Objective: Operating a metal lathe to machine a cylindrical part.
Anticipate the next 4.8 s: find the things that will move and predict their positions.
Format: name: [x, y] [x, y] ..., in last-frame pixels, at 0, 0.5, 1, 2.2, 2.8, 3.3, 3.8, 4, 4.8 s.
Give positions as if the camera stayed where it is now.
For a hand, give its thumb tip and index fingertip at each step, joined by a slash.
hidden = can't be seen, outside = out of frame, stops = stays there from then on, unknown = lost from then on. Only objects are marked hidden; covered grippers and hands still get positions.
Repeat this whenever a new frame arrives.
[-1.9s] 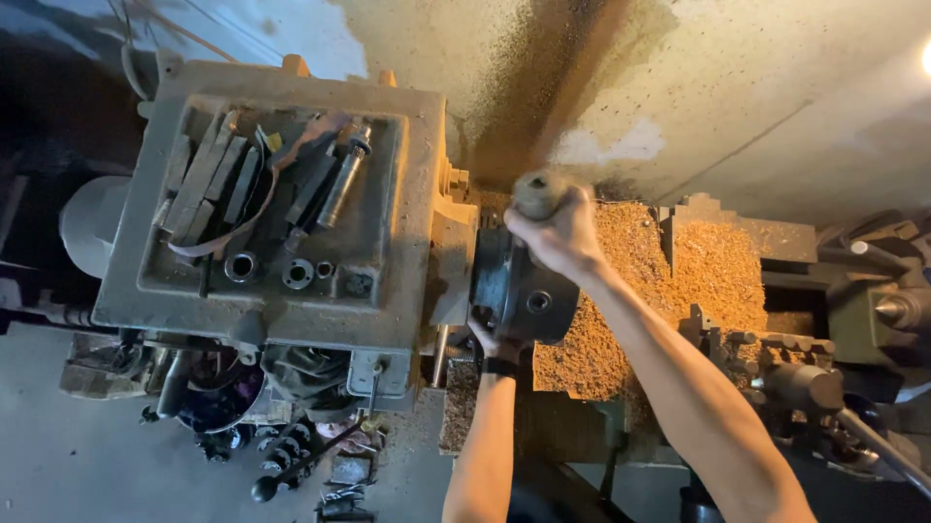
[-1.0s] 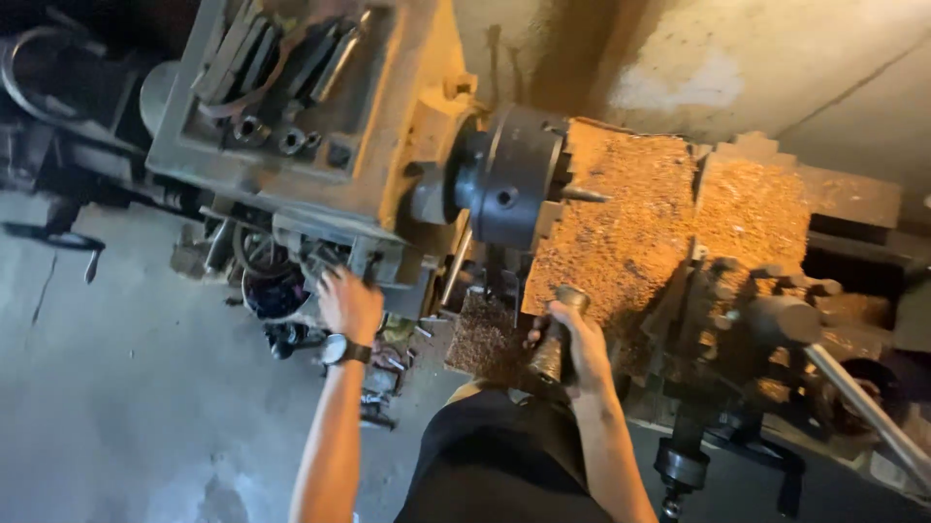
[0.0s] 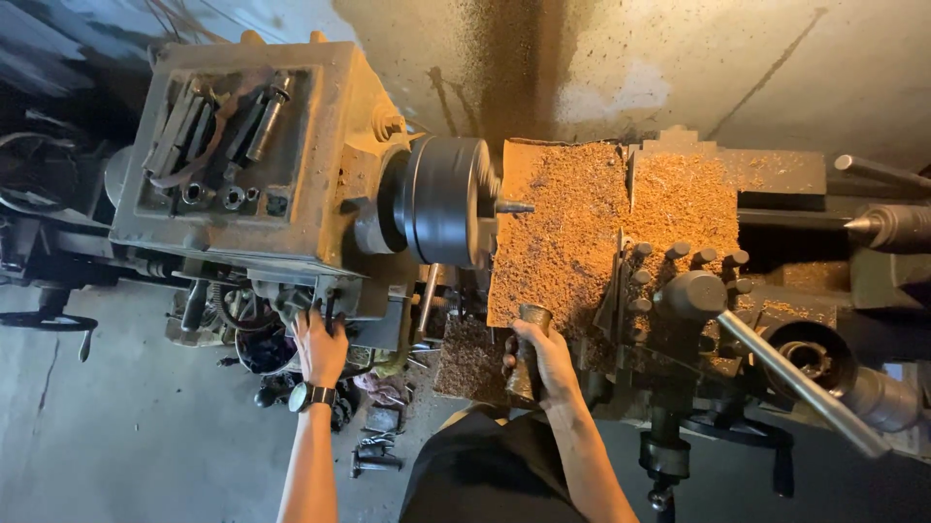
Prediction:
hollow metal cylinder: [528, 353] [529, 353] [532, 347] [456, 133] [443, 124] [492, 272] [511, 331] [510, 338] [513, 340]
round lathe chuck: [449, 202] [449, 202] [451, 189] [489, 220] [486, 224] [445, 204] stops
small lathe switch lever: [330, 309] [330, 308] [329, 307] [329, 307] [329, 307] [329, 307] [346, 308] [351, 307] [325, 308]
left hand: [338, 319]/[318, 302] [373, 282]/[362, 263] [487, 258]/[448, 182] [449, 250]/[475, 240] [448, 245]/[484, 226] [454, 282]/[470, 282] [351, 317]/[342, 331] [361, 313]/[346, 321] [403, 304]/[386, 281]
right hand: [518, 323]/[517, 325] [519, 321]/[520, 326] [524, 319]/[524, 325] [425, 145]/[441, 133] [426, 148]/[433, 125] [469, 258]/[479, 257] [495, 310]/[506, 309] [492, 315]/[498, 319] [495, 322]/[499, 324]

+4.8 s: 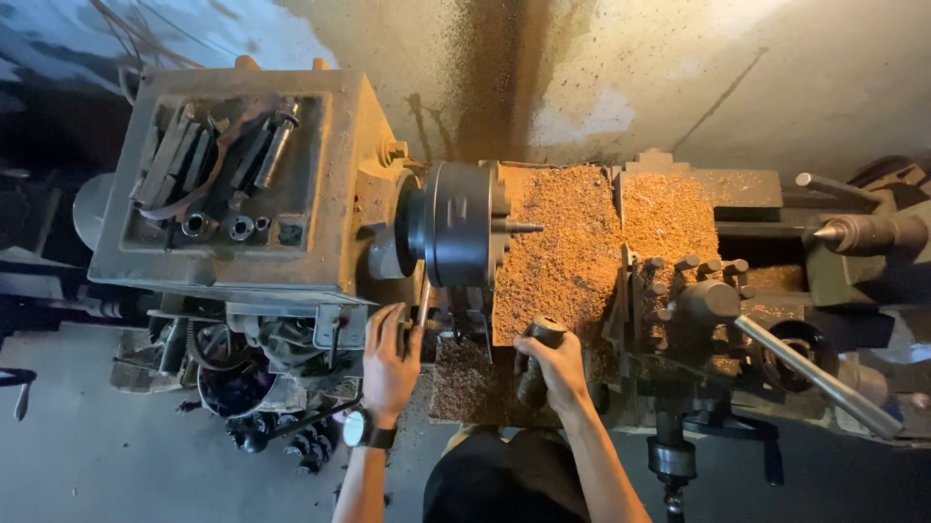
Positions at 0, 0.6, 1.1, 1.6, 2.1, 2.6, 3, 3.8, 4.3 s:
hollow metal cylinder: [538, 359] [534, 312] [527, 265] [537, 304] [530, 341] [530, 348] stops
left hand: [418, 329]/[400, 306] [482, 255]/[470, 227] [498, 237]/[483, 199] [439, 286]/[422, 273] [346, 339]/[341, 354] [361, 343]/[326, 341] [371, 345]/[355, 327] [488, 351]/[484, 329] [482, 354]/[477, 332]
right hand: [519, 341]/[522, 344] [531, 301]/[524, 300] [524, 254]/[520, 254] [527, 308]/[529, 298] [518, 349]/[522, 329] [518, 354]/[523, 336] stops

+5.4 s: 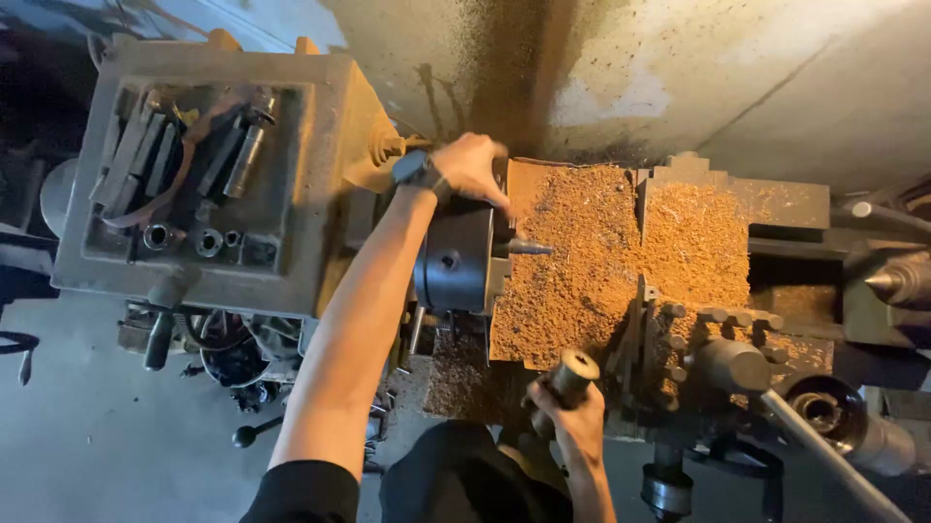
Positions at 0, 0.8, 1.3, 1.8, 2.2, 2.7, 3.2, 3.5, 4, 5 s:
hollow metal cylinder: [563, 388] [446, 154] [460, 173] [510, 373] [514, 390] [517, 396] [518, 396] [518, 396] [515, 377] [505, 377]
round lathe chuck: [460, 250] [498, 256] [494, 256] [452, 244] stops
left hand: [504, 211]/[493, 172] [438, 274]/[462, 264] [432, 269]/[466, 253] [371, 340]/[360, 339] [330, 342]/[321, 355] [325, 336]/[307, 346] [326, 354]/[303, 334] [347, 356]/[330, 338] [499, 397]/[493, 373] [499, 405]/[493, 387]
right hand: [534, 383]/[546, 377] [418, 174]/[430, 160] [420, 194]/[432, 173] [497, 352]/[502, 348] [513, 358]/[504, 365] [514, 364]/[508, 372] [501, 376]/[505, 370] [497, 383]/[506, 370] [510, 376]/[524, 346] [507, 378]/[519, 346]

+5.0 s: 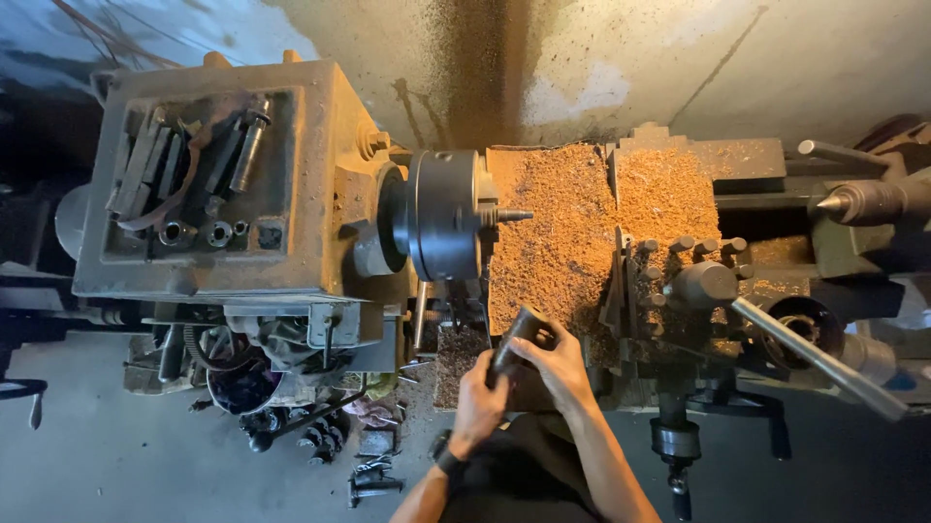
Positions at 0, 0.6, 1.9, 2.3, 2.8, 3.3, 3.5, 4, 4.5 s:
hollow metal cylinder: [514, 346] [561, 343] [447, 124] [452, 150] [513, 338] [526, 367] [527, 368] [521, 371] [569, 404]
round lathe chuck: [448, 215] [444, 209] [481, 230] [478, 232] [435, 214] stops
left hand: [511, 373]/[504, 359] [493, 241]/[448, 187] [423, 266]/[454, 243] [427, 270]/[456, 245] [370, 336]/[364, 340] [335, 338]/[329, 354] [338, 351]/[318, 336] [346, 346]/[319, 329] [512, 366]/[511, 352]
right hand: [515, 343]/[523, 316] [556, 326]/[553, 317] [407, 139]/[418, 130] [418, 168]/[428, 163] [492, 332]/[499, 323] [502, 359]/[510, 355] [503, 361]/[510, 358] [497, 364]/[505, 361] [571, 404]/[564, 398]

